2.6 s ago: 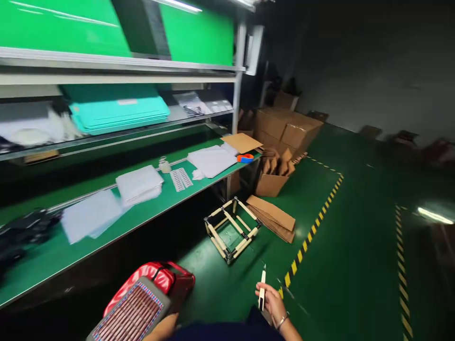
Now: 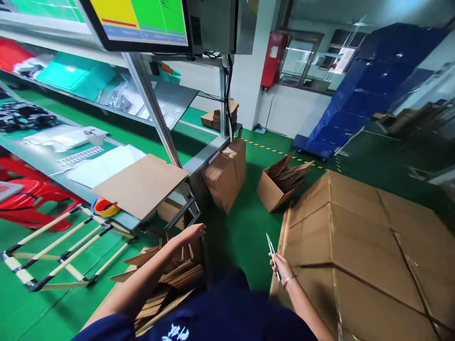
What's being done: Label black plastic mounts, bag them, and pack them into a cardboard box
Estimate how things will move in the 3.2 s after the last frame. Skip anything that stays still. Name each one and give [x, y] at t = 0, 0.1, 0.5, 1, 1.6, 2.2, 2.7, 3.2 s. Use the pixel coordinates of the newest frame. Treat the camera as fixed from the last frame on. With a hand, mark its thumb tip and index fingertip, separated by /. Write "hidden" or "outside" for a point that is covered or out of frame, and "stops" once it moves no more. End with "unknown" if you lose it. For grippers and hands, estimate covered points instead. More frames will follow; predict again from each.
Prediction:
silver utility knife: [273, 256] [270, 231] [262, 178] [247, 157] [237, 154] [235, 154] [235, 155] hidden
left hand: [204, 231]/[206, 227] [203, 224]/[206, 221] [230, 167]/[229, 165] [230, 153]/[231, 154] [229, 156]/[228, 157] [229, 156]/[228, 156] [229, 157]/[227, 157] [226, 151]/[225, 151]
right hand: [268, 251]/[268, 254] [266, 232]/[265, 235] [257, 187]/[256, 190] [244, 161]/[242, 165] [235, 158]/[234, 161] [232, 160]/[232, 163] [232, 161]/[232, 164] unknown

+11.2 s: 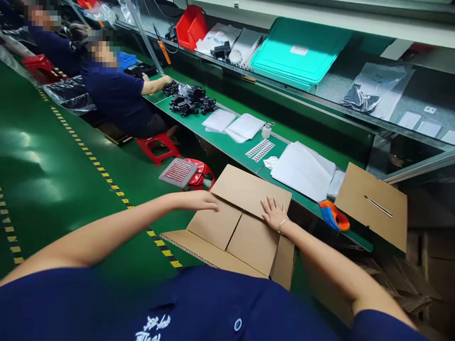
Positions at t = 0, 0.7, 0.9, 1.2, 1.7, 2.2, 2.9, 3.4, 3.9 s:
brown cardboard box: [238, 227] [239, 218] [231, 215] [234, 216] [245, 218] [249, 214] [249, 214] [249, 214] hidden
blue and orange tape dispenser: [334, 216] [334, 216] [332, 215] [333, 216] [245, 204] [252, 208] [254, 202] stops
left hand: [217, 213]/[221, 215] [218, 186]/[218, 180] [215, 186]/[215, 176] [215, 188]/[213, 179] [216, 188]/[216, 178] [219, 193]/[222, 200] [182, 169]/[183, 171] [211, 189]/[207, 192] unknown
right hand: [262, 210]/[262, 201] [270, 221]/[268, 208] [314, 212]/[319, 208] [329, 216]/[335, 215] [247, 214]/[245, 193] [243, 216]/[238, 197] [240, 209]/[235, 195] [234, 205]/[231, 193] [235, 205]/[232, 193]

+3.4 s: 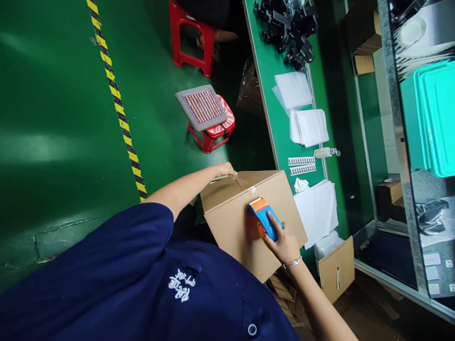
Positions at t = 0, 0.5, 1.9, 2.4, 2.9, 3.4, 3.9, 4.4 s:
blue and orange tape dispenser: [264, 219] [265, 217] [306, 317] [281, 274] [292, 307] [293, 335] [301, 327] outside
right hand: [265, 231]/[268, 212] [265, 232]/[267, 213] [303, 325]/[299, 303] [272, 273]/[273, 259] [279, 306]/[286, 296] [271, 331]/[286, 327] [281, 319]/[292, 311] outside

